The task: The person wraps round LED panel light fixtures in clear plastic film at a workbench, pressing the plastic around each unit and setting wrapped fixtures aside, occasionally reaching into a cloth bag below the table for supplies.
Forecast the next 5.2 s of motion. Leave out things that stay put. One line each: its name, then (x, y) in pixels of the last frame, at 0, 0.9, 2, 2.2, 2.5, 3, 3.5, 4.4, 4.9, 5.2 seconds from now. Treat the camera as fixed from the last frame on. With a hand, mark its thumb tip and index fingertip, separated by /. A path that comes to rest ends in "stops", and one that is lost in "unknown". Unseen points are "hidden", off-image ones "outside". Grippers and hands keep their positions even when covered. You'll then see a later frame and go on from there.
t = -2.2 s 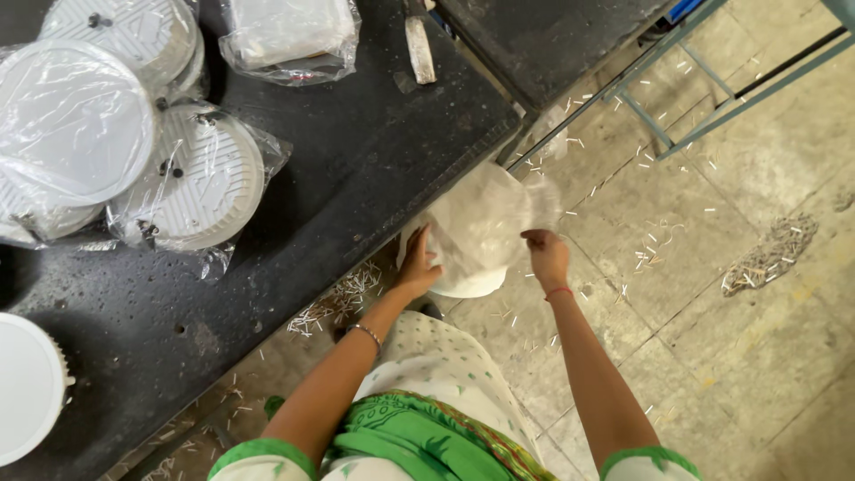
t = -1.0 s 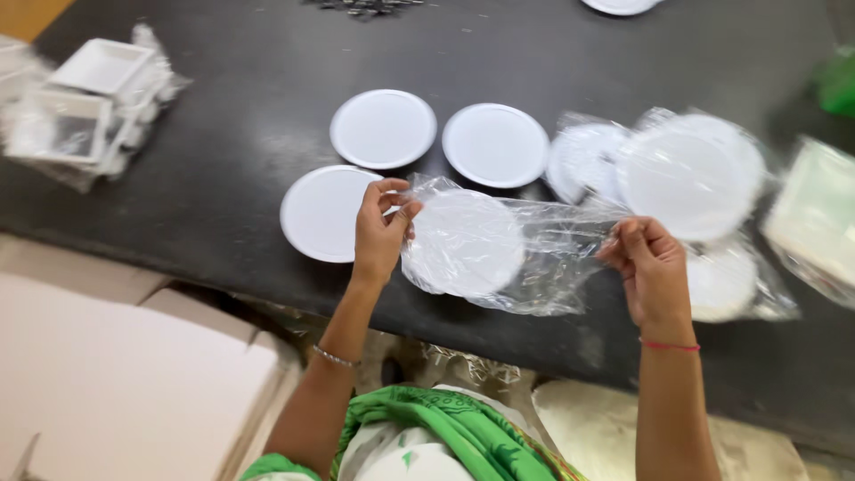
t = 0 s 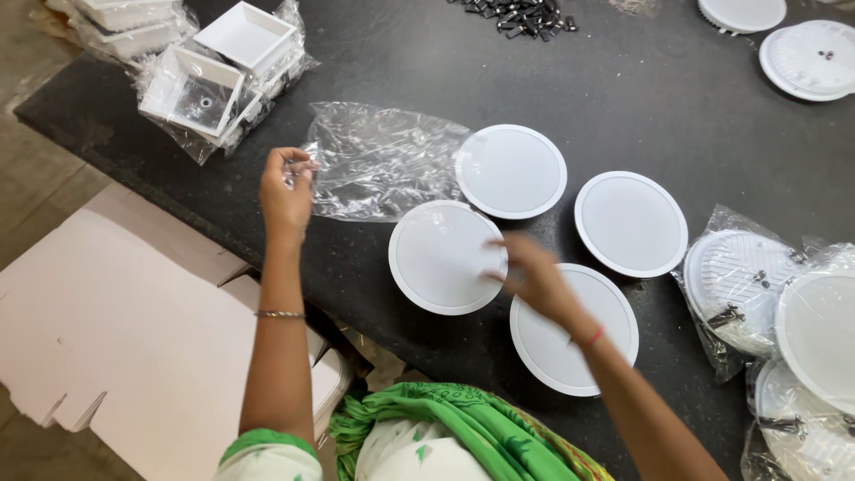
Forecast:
round white LED panel light: (448, 257) (484, 237) (464, 276) (460, 278) (436, 264) (424, 251) (434, 255) (457, 345) (446, 356) (447, 364)
clear plastic bag: (385, 163) (284, 184) (389, 233) (412, 247) (428, 266) (425, 263) (434, 270) (458, 314) (445, 331) (446, 340)
left hand: (309, 171)/(305, 152) (359, 178)/(355, 143) (467, 262)/(470, 232) (491, 280)/(496, 248) (501, 313)/(514, 278) (414, 339)/(428, 277) (427, 336)/(442, 303) (407, 271)/(432, 284) (423, 285)/(410, 272) (435, 279)/(417, 277)
right hand: (484, 277)/(486, 241) (537, 224)/(529, 216) (525, 286)/(511, 275) (524, 289)/(511, 276) (513, 269)/(497, 260) (477, 261)/(487, 228) (487, 270)/(479, 254) (511, 271)/(495, 261) (474, 309)/(453, 294) (460, 335)/(448, 310)

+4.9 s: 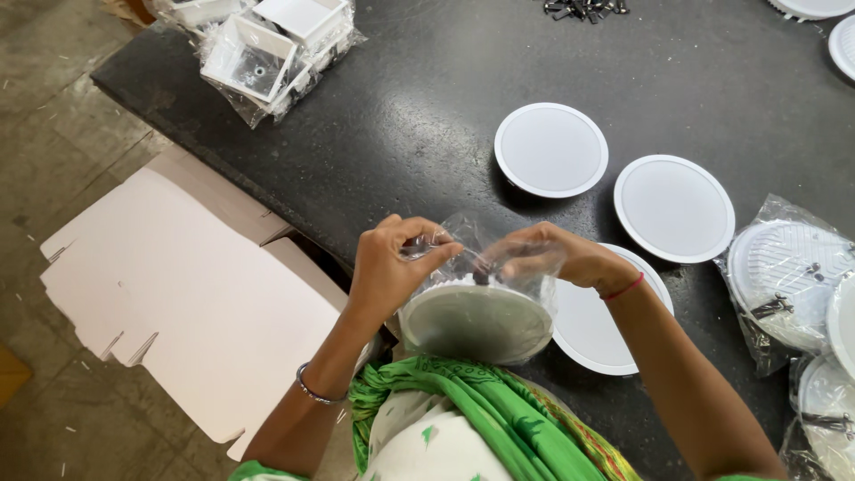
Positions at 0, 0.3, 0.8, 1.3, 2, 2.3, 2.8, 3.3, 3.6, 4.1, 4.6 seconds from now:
round white LED panel light: (476, 321) (476, 327) (477, 327) (479, 324) (476, 330) (498, 334) (479, 329) (483, 325) (486, 323) (567, 312) outside
clear plastic bag: (476, 297) (477, 305) (478, 307) (480, 303) (479, 314) (499, 313) (480, 320) (483, 319) (487, 318) (572, 306) outside
left hand: (458, 248)/(446, 236) (471, 242)/(453, 240) (469, 246)/(457, 238) (438, 248)/(473, 220) (475, 252)/(470, 242) (518, 295)/(489, 243) (476, 277)/(476, 233) (471, 276)/(482, 274) (451, 277)/(479, 270) (467, 243)/(485, 201) (431, 437)/(430, 443)
right hand: (507, 276)/(485, 264) (491, 299)/(480, 279) (490, 286)/(486, 276) (503, 292)/(484, 293) (496, 291)/(479, 271) (504, 287)/(490, 275) (497, 279)/(505, 271) (498, 281)/(500, 278) (506, 289)/(490, 276) (619, 323)/(630, 303) outside

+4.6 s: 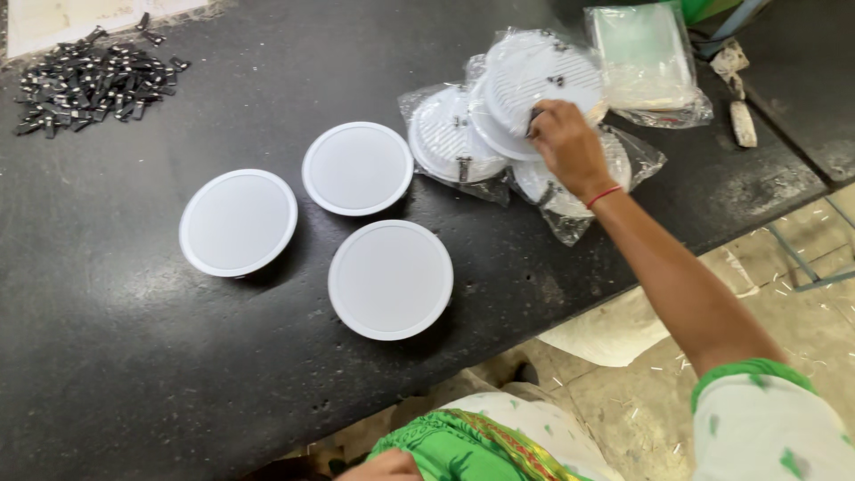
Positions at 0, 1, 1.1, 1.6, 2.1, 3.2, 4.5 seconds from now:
round white LED panel light: (541, 80) (510, 111) stops
clear plastic bag: (541, 80) (520, 104) stops
clear plastic bag: hidden hidden hidden hidden hidden (783, 329) (101, 369)
white woven sack: (628, 325) (671, 293) (681, 309) (679, 359) (730, 368) (762, 282) hidden
left hand: outside (672, 325)/(660, 315) (657, 313)/(642, 299) (629, 343)/(640, 319) (697, 361)/(717, 330) (768, 325)/(758, 242) (52, 387)/(67, 397)
right hand: (527, 141)/(531, 129) (651, 330)/(648, 318) (650, 363)/(643, 355) (645, 413)/(648, 410) (692, 336)/(693, 317) (811, 329)/(831, 322) (140, 417)/(124, 380)

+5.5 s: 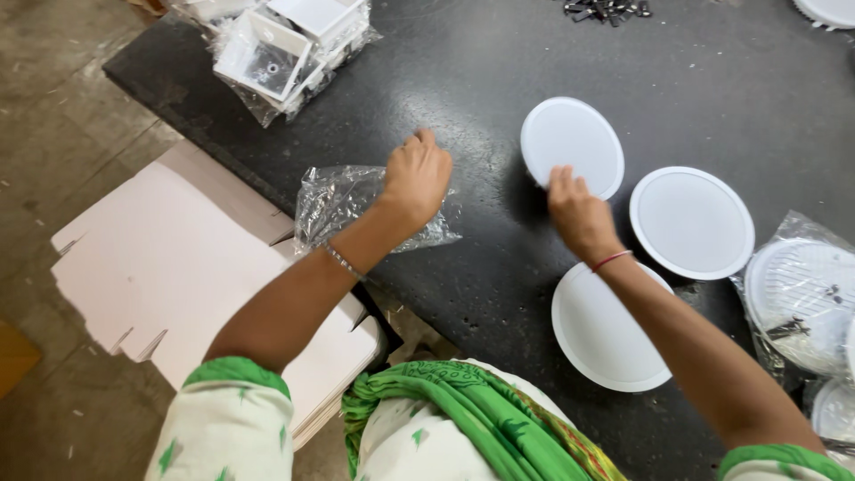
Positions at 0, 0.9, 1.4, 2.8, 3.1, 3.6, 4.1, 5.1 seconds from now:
round white LED panel light: (572, 148) (504, 243) (525, 242) (510, 208) (537, 215) (495, 316) (494, 316) (502, 330)
clear plastic bag: (361, 207) (409, 167) (502, 159) (510, 215) (548, 215) (498, 291) (497, 297) (504, 318)
left hand: (427, 170)/(426, 170) (505, 222)/(525, 192) (515, 246)/(549, 213) (512, 260)/(521, 250) (505, 201)/(515, 188) (465, 238)/(461, 247) (484, 224)/(471, 226) (524, 272)/(511, 257)
right hand: (563, 192)/(562, 167) (559, 280)/(551, 263) (544, 300)/(552, 268) (543, 265)/(531, 249) (686, 235)/(682, 208) (527, 268)/(512, 258) (518, 278)/(505, 262) (515, 255)/(508, 272)

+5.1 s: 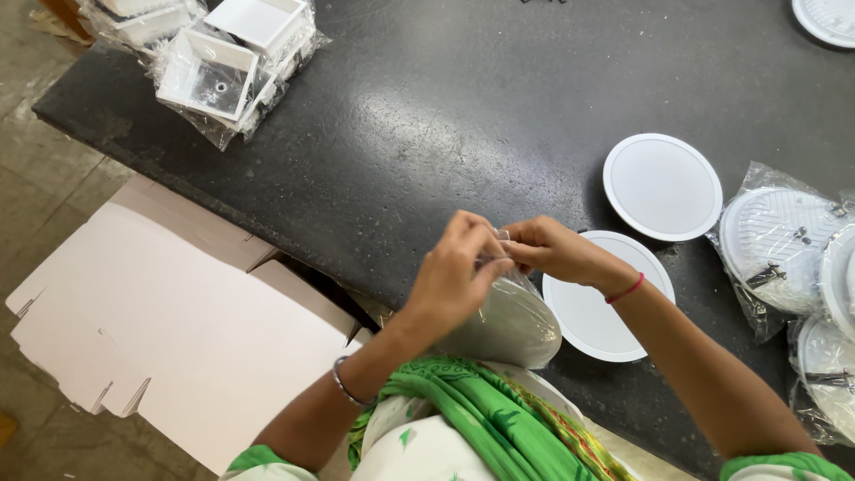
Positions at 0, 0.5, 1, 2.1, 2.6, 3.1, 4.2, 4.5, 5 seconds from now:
round white LED panel light: (497, 321) (489, 318) (518, 322) outside stops
clear plastic bag: (497, 307) (489, 308) (512, 316) outside stops
left hand: (510, 261)/(495, 248) (471, 263)/(484, 259) (506, 267)/(520, 236) outside outside outside/(708, 457) outside outside (776, 461)/(849, 467)
right hand: (498, 245)/(494, 262) (498, 251)/(491, 262) (553, 307)/(556, 287) outside outside outside outside outside outside

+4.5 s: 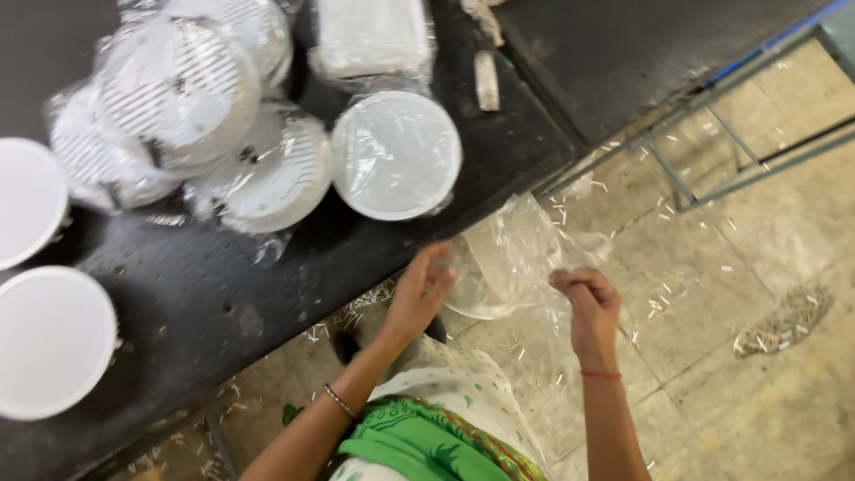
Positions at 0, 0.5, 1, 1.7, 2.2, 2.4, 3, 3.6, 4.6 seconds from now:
round white LED panel light: (48, 342) (48, 342) (48, 342) (48, 342) (48, 342) (48, 342) (24, 307) (125, 335) (86, 353)
clear plastic bag: (534, 261) (243, 305) outside outside outside outside outside outside outside
left hand: (453, 273)/(446, 248) (161, 353)/(176, 309) outside outside outside outside outside (1, 373)/outside (105, 338)/(79, 306)
right hand: (568, 284)/(561, 279) (304, 261)/(292, 272) outside outside (30, 417)/outside (83, 448)/(58, 416) (81, 298)/(67, 287) (158, 283)/(150, 281) (161, 312)/(155, 305)

